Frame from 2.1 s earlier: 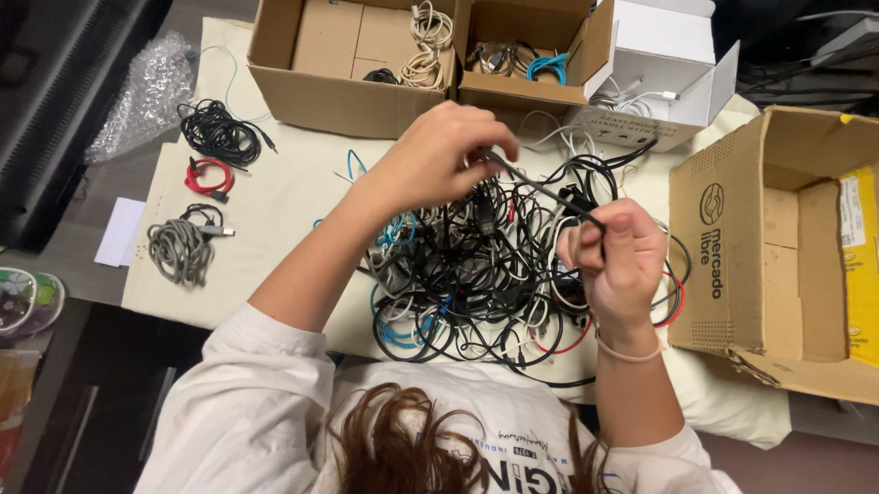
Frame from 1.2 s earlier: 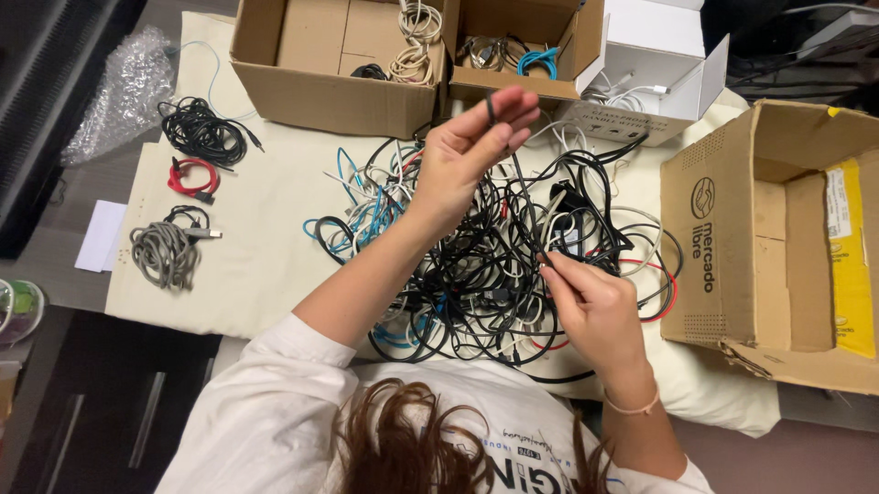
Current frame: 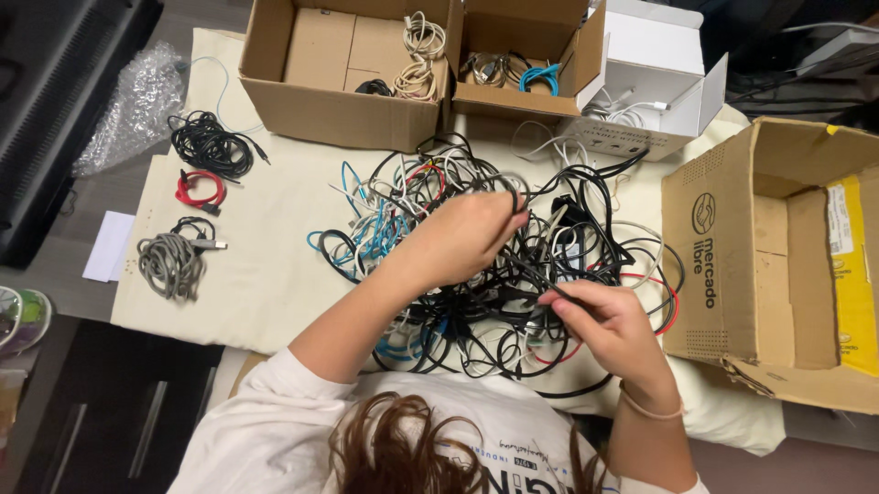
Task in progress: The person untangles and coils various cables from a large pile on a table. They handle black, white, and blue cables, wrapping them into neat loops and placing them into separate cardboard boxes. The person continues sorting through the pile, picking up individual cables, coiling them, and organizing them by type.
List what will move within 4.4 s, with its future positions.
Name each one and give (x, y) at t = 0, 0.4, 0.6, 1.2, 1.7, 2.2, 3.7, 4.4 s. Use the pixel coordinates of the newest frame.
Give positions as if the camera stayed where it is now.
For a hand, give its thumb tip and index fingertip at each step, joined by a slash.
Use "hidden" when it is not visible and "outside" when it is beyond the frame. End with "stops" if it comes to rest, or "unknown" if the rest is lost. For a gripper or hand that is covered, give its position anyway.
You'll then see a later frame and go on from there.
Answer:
black USB cable: (525, 247) (539, 244) (521, 227) (533, 178) (546, 189) (417, 94) (533, 253) (533, 246)
left hand: (526, 213)/(510, 227) (528, 239)/(492, 276) (502, 177)/(473, 222) (506, 131)/(481, 181) (518, 152)/(492, 220) (395, 60)/(412, 62) (519, 220)/(485, 258) (523, 220)/(494, 266)
right hand: (556, 301)/(548, 299) (528, 268)/(533, 251) (506, 277)/(511, 266) (548, 273)/(541, 258) (492, 282)/(492, 271) (529, 273)/(522, 291) (542, 244)/(547, 223) (532, 260)/(543, 232)

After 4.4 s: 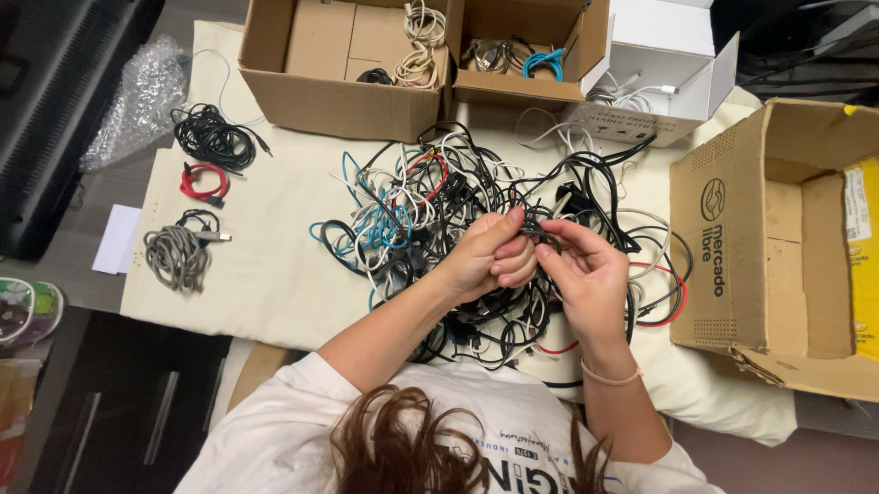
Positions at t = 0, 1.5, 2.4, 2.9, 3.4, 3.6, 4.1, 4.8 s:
black USB cable: (536, 236) (542, 242) (533, 239) (541, 235) (534, 228) (531, 226) (520, 224) (531, 224)
left hand: (525, 210)/(495, 256) (546, 224)/(528, 213) (540, 218)/(539, 214) (537, 213)/(531, 235) (528, 205)/(521, 233) (523, 201)/(521, 228) (519, 193)/(504, 218) (507, 193)/(518, 217)
right hand: (535, 251)/(546, 222) (547, 238)/(575, 203) (524, 263)/(532, 246) (534, 252)/(547, 218) (526, 245)/(532, 229) (527, 244)/(527, 227) (583, 240)/(572, 236) (548, 251)/(553, 245)

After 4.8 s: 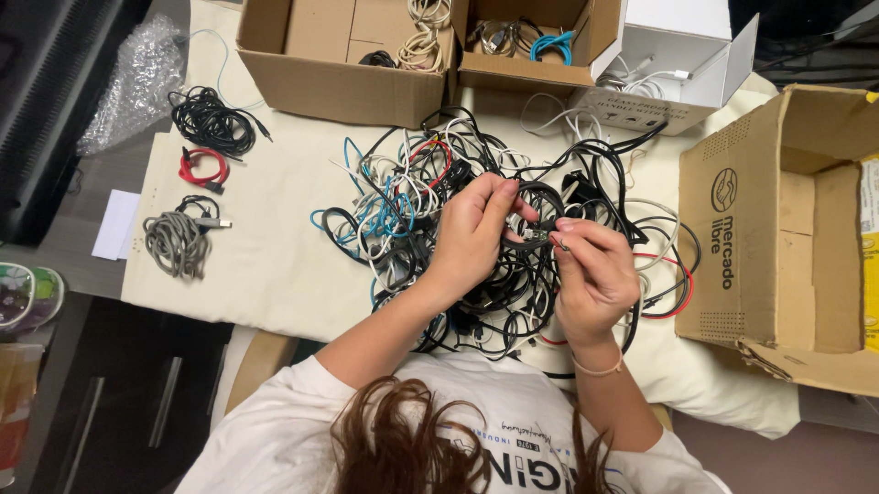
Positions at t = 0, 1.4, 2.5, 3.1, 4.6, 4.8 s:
black USB cable: (536, 213) (537, 204) (539, 216) (513, 198) (373, 20) (370, 11)
left hand: (511, 181)/(523, 205) (520, 198)/(533, 200) (523, 202)/(496, 233) (497, 211)/(494, 198) outside (429, 22)/(419, 18)
right hand: (553, 241)/(558, 235) (559, 226)/(563, 220) (558, 235)/(565, 215) (554, 206)/(533, 190) (531, 218)/(539, 194) (530, 212)/(539, 189)

